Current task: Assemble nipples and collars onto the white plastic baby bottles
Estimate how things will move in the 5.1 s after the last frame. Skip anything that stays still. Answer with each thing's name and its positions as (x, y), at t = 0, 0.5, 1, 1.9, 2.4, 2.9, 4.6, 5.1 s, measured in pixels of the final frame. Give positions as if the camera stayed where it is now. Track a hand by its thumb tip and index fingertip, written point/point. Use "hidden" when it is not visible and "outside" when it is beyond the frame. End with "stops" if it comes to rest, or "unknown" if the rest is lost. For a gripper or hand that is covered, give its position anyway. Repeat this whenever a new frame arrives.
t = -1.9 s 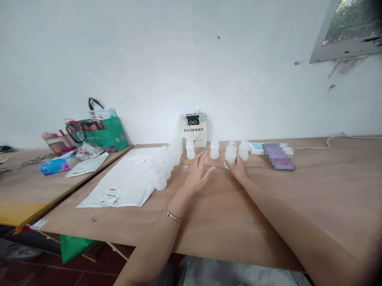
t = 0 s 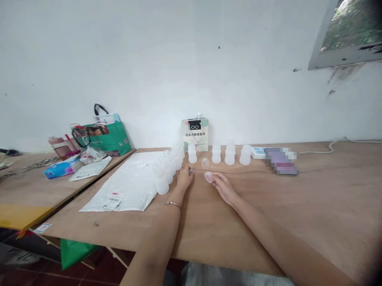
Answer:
white screw collar: (209, 176) (220, 178) (218, 180) (220, 179) (219, 180) (218, 180) (214, 179) (211, 176)
clear silicone nipple: (191, 171) (206, 172) (216, 179) (220, 179) (218, 179) (218, 179) (216, 177) (211, 175)
left hand: (192, 173)/(191, 170) (207, 175)/(209, 170) (222, 185)/(217, 177) (225, 186)/(221, 174) (223, 184)/(219, 176) (221, 183)/(216, 176) (216, 185)/(216, 177) (214, 179)/(211, 172)
right hand: (211, 176)/(209, 177) (222, 175)/(220, 175) (221, 177)/(218, 175) (218, 183)/(218, 177) (218, 181)/(218, 177) (217, 183)/(216, 179) (247, 158)/(257, 155) (242, 165)/(252, 160)

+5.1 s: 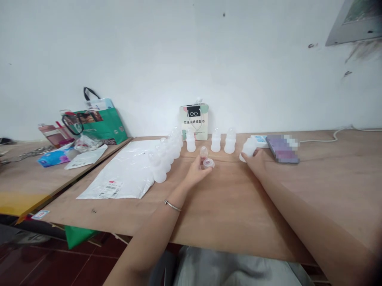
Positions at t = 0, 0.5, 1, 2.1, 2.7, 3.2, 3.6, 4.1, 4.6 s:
white baby bottle body: (248, 149) (224, 168) (224, 172) (223, 175) (227, 170) (226, 171) (223, 172) (221, 182) (220, 172)
white screw collar: (209, 164) (210, 157) (211, 161) (210, 168) (214, 158) (213, 158) (214, 160) (216, 165) (219, 162)
clear silicone nipple: (208, 163) (206, 156) (206, 157) hidden (208, 152) (209, 152) (210, 154) (214, 158) (220, 157)
left hand: (212, 167)/(208, 160) (210, 158)/(209, 159) (211, 159)/(213, 161) (212, 164)/(211, 172) (208, 161)/(208, 149) (207, 156)/(203, 148) (219, 162)/(217, 160) (217, 163)/(221, 166) (199, 153)/(202, 153)
right hand: (241, 153)/(252, 148) (222, 175)/(223, 164) (221, 179)/(223, 168) (225, 180)/(222, 167) (224, 174)/(224, 163) (224, 173)/(223, 164) (219, 177)/(219, 165) (220, 184)/(212, 179) (216, 178)/(217, 165)

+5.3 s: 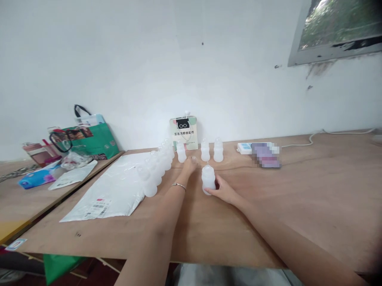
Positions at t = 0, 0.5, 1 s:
clear dome bottle cap: (196, 158) (200, 154) (207, 164)

